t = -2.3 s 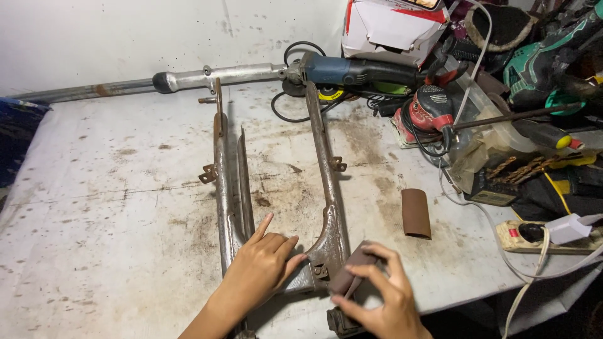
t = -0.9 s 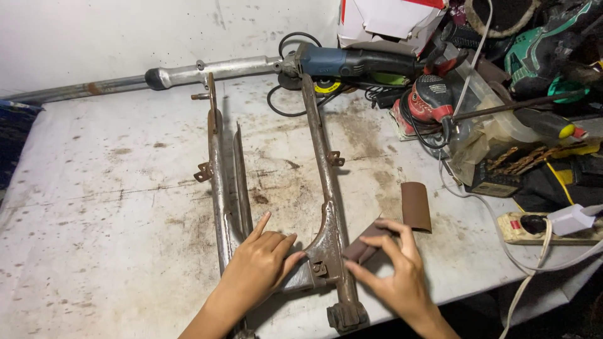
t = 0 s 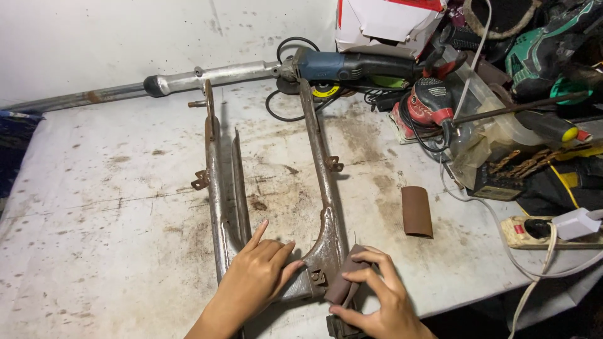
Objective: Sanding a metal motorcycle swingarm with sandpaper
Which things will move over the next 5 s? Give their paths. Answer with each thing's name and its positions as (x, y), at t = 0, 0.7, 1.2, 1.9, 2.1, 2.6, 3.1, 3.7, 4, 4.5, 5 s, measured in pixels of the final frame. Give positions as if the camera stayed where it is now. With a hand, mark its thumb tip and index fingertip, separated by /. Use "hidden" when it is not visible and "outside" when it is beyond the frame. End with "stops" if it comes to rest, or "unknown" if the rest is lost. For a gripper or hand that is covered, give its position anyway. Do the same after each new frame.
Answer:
folded dark brown sandpaper: (347, 276) (354, 278) (357, 286) (351, 292) (368, 256) (351, 284) (352, 267) (338, 285) (349, 266) (344, 271) (362, 240)
right hand: (333, 308)/(346, 278) (346, 308)/(358, 280) (345, 322)/(361, 289) (343, 320)/(354, 290) (357, 279)/(369, 260) (339, 320)/(354, 288) (340, 301)/(353, 269) (325, 323)/(338, 292) (333, 304)/(349, 269) (331, 308)/(344, 272) (347, 267)/(364, 243)

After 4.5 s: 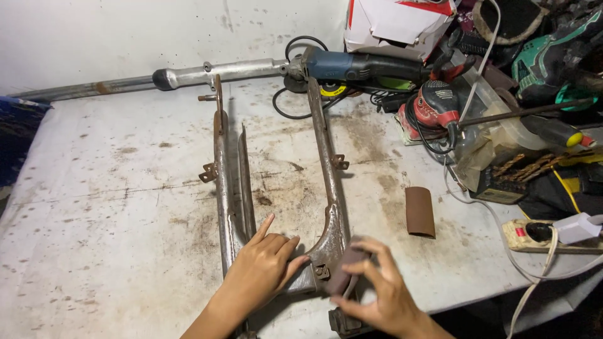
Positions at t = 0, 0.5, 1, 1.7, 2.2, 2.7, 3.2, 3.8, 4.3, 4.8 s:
folded dark brown sandpaper: (347, 267) (366, 238) (347, 267) (349, 260) (357, 232) (349, 244) (357, 231) (358, 232) (348, 267) (349, 277)
left hand: (310, 258)/(298, 244) (308, 260)/(298, 241) (309, 259)/(298, 241) (309, 257)/(298, 243) (309, 258)/(298, 242) (310, 259)/(299, 240) (308, 258)/(298, 241) (307, 259)/(301, 239) (302, 284)/(292, 262) (311, 273)/(299, 258)
right hand: (333, 304)/(347, 269) (350, 264)/(367, 241) (335, 304)/(348, 270) (340, 284)/(351, 258) (347, 248)/(359, 232) (341, 270)/(353, 246) (348, 251)/(358, 231) (349, 252)/(359, 234) (337, 294)/(349, 266) (335, 312)/(352, 281)

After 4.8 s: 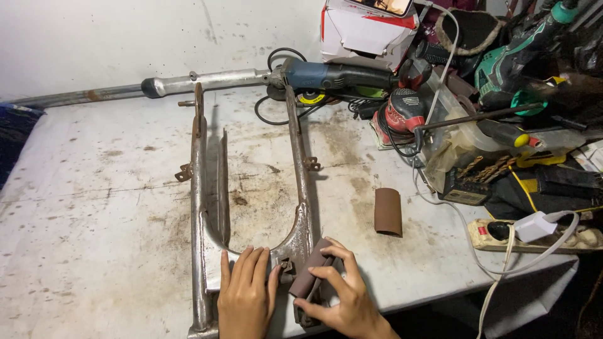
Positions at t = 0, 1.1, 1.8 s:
folded dark brown sandpaper: (312, 269) (318, 262) (323, 254)
right hand: (297, 303)/(314, 273) (306, 295)/(319, 270) (314, 281)/(325, 259)

